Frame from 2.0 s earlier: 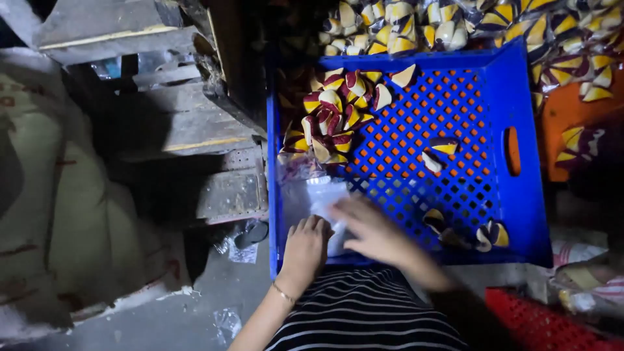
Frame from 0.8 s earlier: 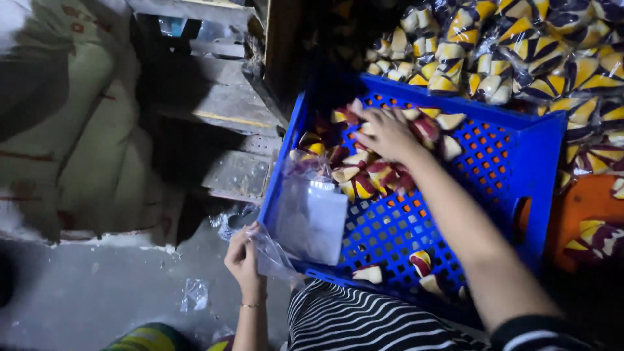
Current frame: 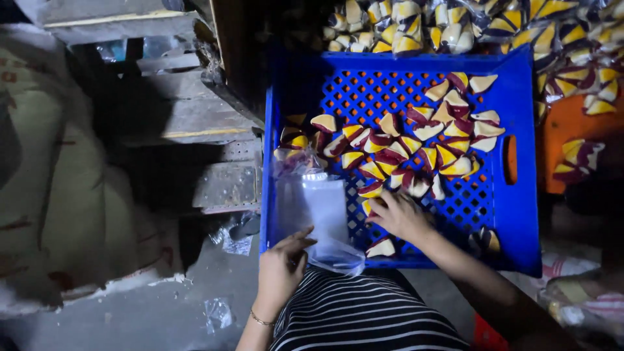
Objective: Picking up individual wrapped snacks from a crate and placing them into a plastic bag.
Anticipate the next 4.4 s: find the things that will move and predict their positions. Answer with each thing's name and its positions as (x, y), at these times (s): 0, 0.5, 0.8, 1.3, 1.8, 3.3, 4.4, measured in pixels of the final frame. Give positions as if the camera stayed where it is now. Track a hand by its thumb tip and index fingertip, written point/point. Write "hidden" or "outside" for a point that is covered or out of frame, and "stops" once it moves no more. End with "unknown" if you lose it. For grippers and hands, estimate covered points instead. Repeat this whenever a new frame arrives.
clear plastic bag: (333, 256) (337, 247) (351, 217) (399, 232) (345, 237) (316, 224) (339, 236)
yellow and maroon snacks: (371, 198) (387, 121) (383, 132) (390, 248) (331, 254) (309, 251) (335, 256)
yellow and maroon snacks: hidden hidden hidden hidden hidden (288, 221) (310, 230)
left hand: (302, 255)/(316, 245) (311, 237)/(326, 229) (333, 219)/(340, 205) (407, 204)/(368, 181) (338, 231)/(335, 230) (316, 227)/(310, 216) (341, 235)/(330, 225)
right hand: (365, 217)/(371, 201) (385, 128)/(388, 112) (384, 141)/(389, 129) (399, 263)/(395, 237) (374, 245)/(374, 231) (399, 190)/(392, 177) (394, 193)/(409, 176)

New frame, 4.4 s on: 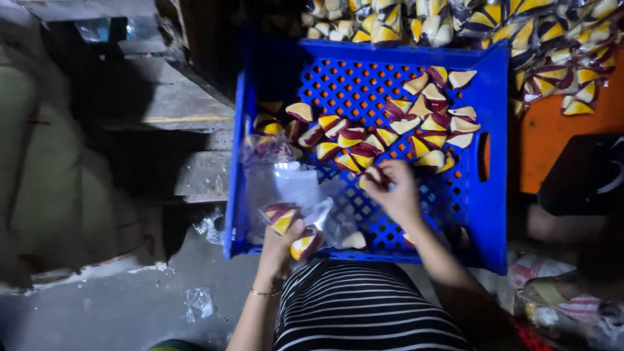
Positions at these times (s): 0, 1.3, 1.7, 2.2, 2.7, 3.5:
clear plastic bag: (310, 224) (530, 153) (573, 159) (558, 163) stops
clear plastic bag: hidden hidden (306, 207) (364, 237) (297, 244) (312, 243)
yellow and maroon snacks: (305, 245) (503, 175) (546, 170) (541, 173) stops
yellow and maroon snacks: (281, 217) (496, 141) (559, 148) (552, 150) stops
yellow and maroon snacks: (372, 179) (532, 151) hidden hidden hidden hidden
yellow and maroon snacks: hidden hidden hidden hidden (349, 156) (373, 137)
left hand: (306, 221)/(299, 212) (308, 230)/(296, 213) (287, 203)/(290, 205) (350, 223)/(353, 218) (267, 230)/(275, 230) (281, 229)/(301, 233)
right hand: (366, 182)/(381, 166) (555, 152)/(556, 157) (589, 156)/outside (367, 226)/(363, 227) (346, 162)/(344, 151) (371, 144)/(370, 126)

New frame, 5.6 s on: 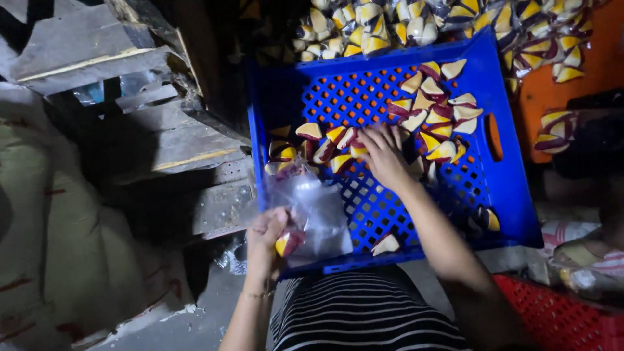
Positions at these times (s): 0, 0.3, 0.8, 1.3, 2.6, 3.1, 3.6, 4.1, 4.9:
clear plastic bag: (302, 224) (305, 226) (349, 246) (337, 237) (322, 236) (357, 234) (429, 211) (455, 187) (560, 141)
yellow and maroon snacks: (289, 243) (306, 258) (353, 269) (340, 262) (321, 262) (359, 260) (430, 232) (461, 204) (548, 153)
yellow and maroon snacks: (360, 149) (373, 175) (388, 179) (398, 178) (296, 231) (331, 236) (401, 212) (429, 202) (552, 128)
yellow and maroon snacks: hidden hidden hidden hidden (360, 175) (375, 166) (426, 211) (448, 190) (565, 136)
left hand: (286, 211)/(287, 211) (296, 235)/(301, 235) (326, 246)/(325, 240) (316, 236)/(317, 231) (315, 238)/(312, 220) (337, 232)/(324, 217) (405, 206)/(388, 197) (420, 218)/(402, 199) (349, 239)/(331, 233)
right hand: (358, 158)/(361, 136) (373, 178)/(369, 166) (390, 179)/(373, 182) (389, 182)/(392, 172) (378, 142)/(389, 128) (368, 177)/(378, 162) (426, 235)/(411, 207) (468, 172)/(466, 178) (342, 236)/(334, 211)

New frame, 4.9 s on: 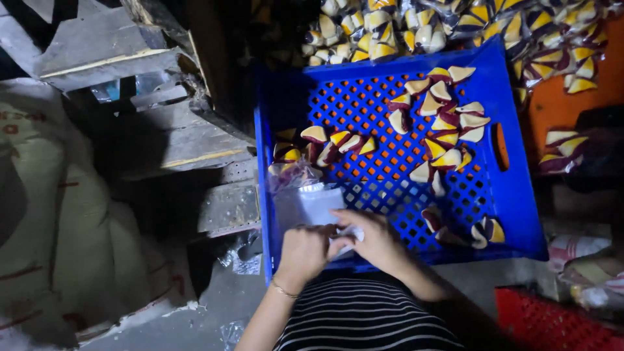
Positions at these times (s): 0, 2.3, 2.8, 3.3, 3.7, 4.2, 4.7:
clear plastic bag: (343, 239) (298, 232) (268, 239) (304, 230) (334, 236) (322, 257) (284, 240)
yellow and maroon snacks: hidden (295, 251) (264, 264) (298, 258) (337, 255) (324, 291) (283, 273)
yellow and maroon snacks: hidden (337, 144) (333, 145) (371, 170) (314, 234) (290, 271) (247, 246)
yellow and maroon snacks: hidden hidden hidden (337, 154) (337, 154) (345, 150) (318, 139)
left hand: (350, 243)/(333, 237) (297, 229)/(295, 232) (260, 239)/(265, 245) (293, 228)/(294, 225) (341, 231)/(329, 228) (310, 269)/(298, 252) (263, 250)/(262, 224)
right hand: (344, 241)/(336, 215) (358, 185)/(347, 182) (339, 150)/(330, 140) (364, 184)/(370, 162) (347, 211)/(337, 201) (338, 153)/(340, 146) (322, 147)/(321, 129)

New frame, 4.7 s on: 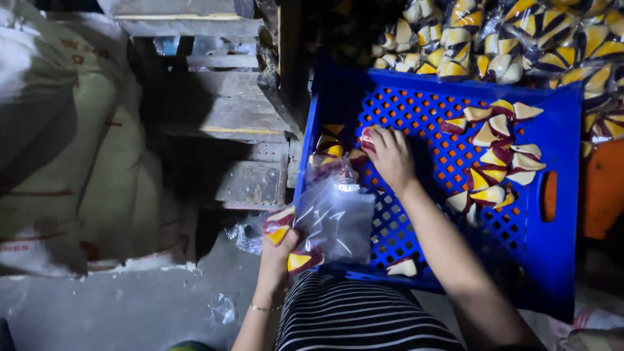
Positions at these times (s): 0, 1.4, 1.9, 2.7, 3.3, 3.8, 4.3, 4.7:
clear plastic bag: (312, 229) outside (621, 209) (621, 209) (621, 209) hidden hidden hidden
clear plastic bag: hidden hidden (402, 249) (318, 260) (326, 258) (351, 267) (344, 228) (346, 237)
stack of clear plastic bags: (339, 216) (339, 216) (339, 216) (339, 216) (345, 220) (355, 231) (354, 223) (344, 215)
yellow and maroon snacks: (303, 260) (623, 224) (606, 217) (606, 217) (606, 217) hidden hidden hidden
yellow and maroon snacks: (279, 225) outside (618, 193) (618, 193) (618, 193) hidden hidden hidden
yellow and maroon snacks: (369, 139) outside outside hidden hidden hidden hidden hidden
left hand: (296, 234)/(296, 209) (353, 255)/(340, 245) (412, 259)/(391, 251) (294, 242)/(306, 234) (307, 248)/(313, 232) (347, 257)/(356, 246) (334, 239)/(342, 228) (320, 231)/(338, 225)
right hand: (368, 148)/(372, 130) outside (410, 267)/(406, 226) (324, 146)/(334, 136) (338, 192)/(336, 178) (334, 190)/(329, 184) (426, 172)/(417, 167) (413, 223)/(399, 217)

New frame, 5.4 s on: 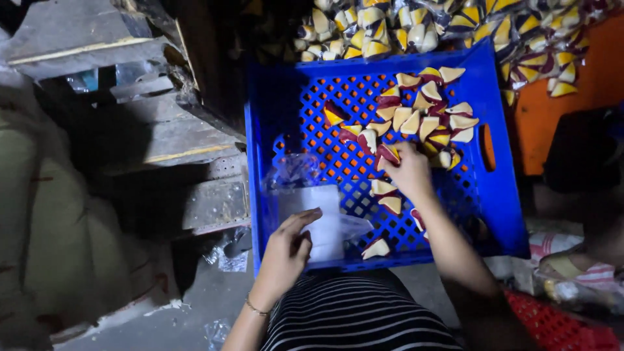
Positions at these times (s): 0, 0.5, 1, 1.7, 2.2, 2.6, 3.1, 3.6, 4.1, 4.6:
clear plastic bag: (343, 232) (370, 227) (384, 200) (313, 231) (280, 230) (309, 223) (377, 232) (342, 237) (312, 235) (322, 224)
yellow and maroon snacks: (388, 155) (381, 164) (373, 212) (310, 259) (275, 261) (304, 253) (367, 254) (343, 268) (307, 264) (325, 249)
yellow and maroon snacks: hidden hidden (397, 187) (383, 189) (391, 193) (383, 192) (363, 219) (321, 238) (287, 229) (306, 214)
yellow and maroon snacks: hidden hidden hidden hidden hidden hidden hidden (386, 188) (381, 187) (341, 215)
left hand: (305, 237)/(323, 217) (338, 234)/(347, 210) (404, 223)/(417, 213) (313, 230)/(311, 228) (274, 225)/(277, 226) (297, 217)/(297, 217) (375, 224)/(362, 222) (336, 235)/(331, 236) (306, 227)/(304, 229) (331, 218)/(316, 213)
right hand: (386, 157)/(391, 146) (390, 167)/(378, 158) (378, 228)/(376, 218) (379, 219)/(378, 206) (391, 204)/(400, 186) (385, 201)/(384, 185) (380, 228)/(374, 213) (388, 180)/(386, 174) (390, 197)/(382, 189) (341, 227)/(342, 200)

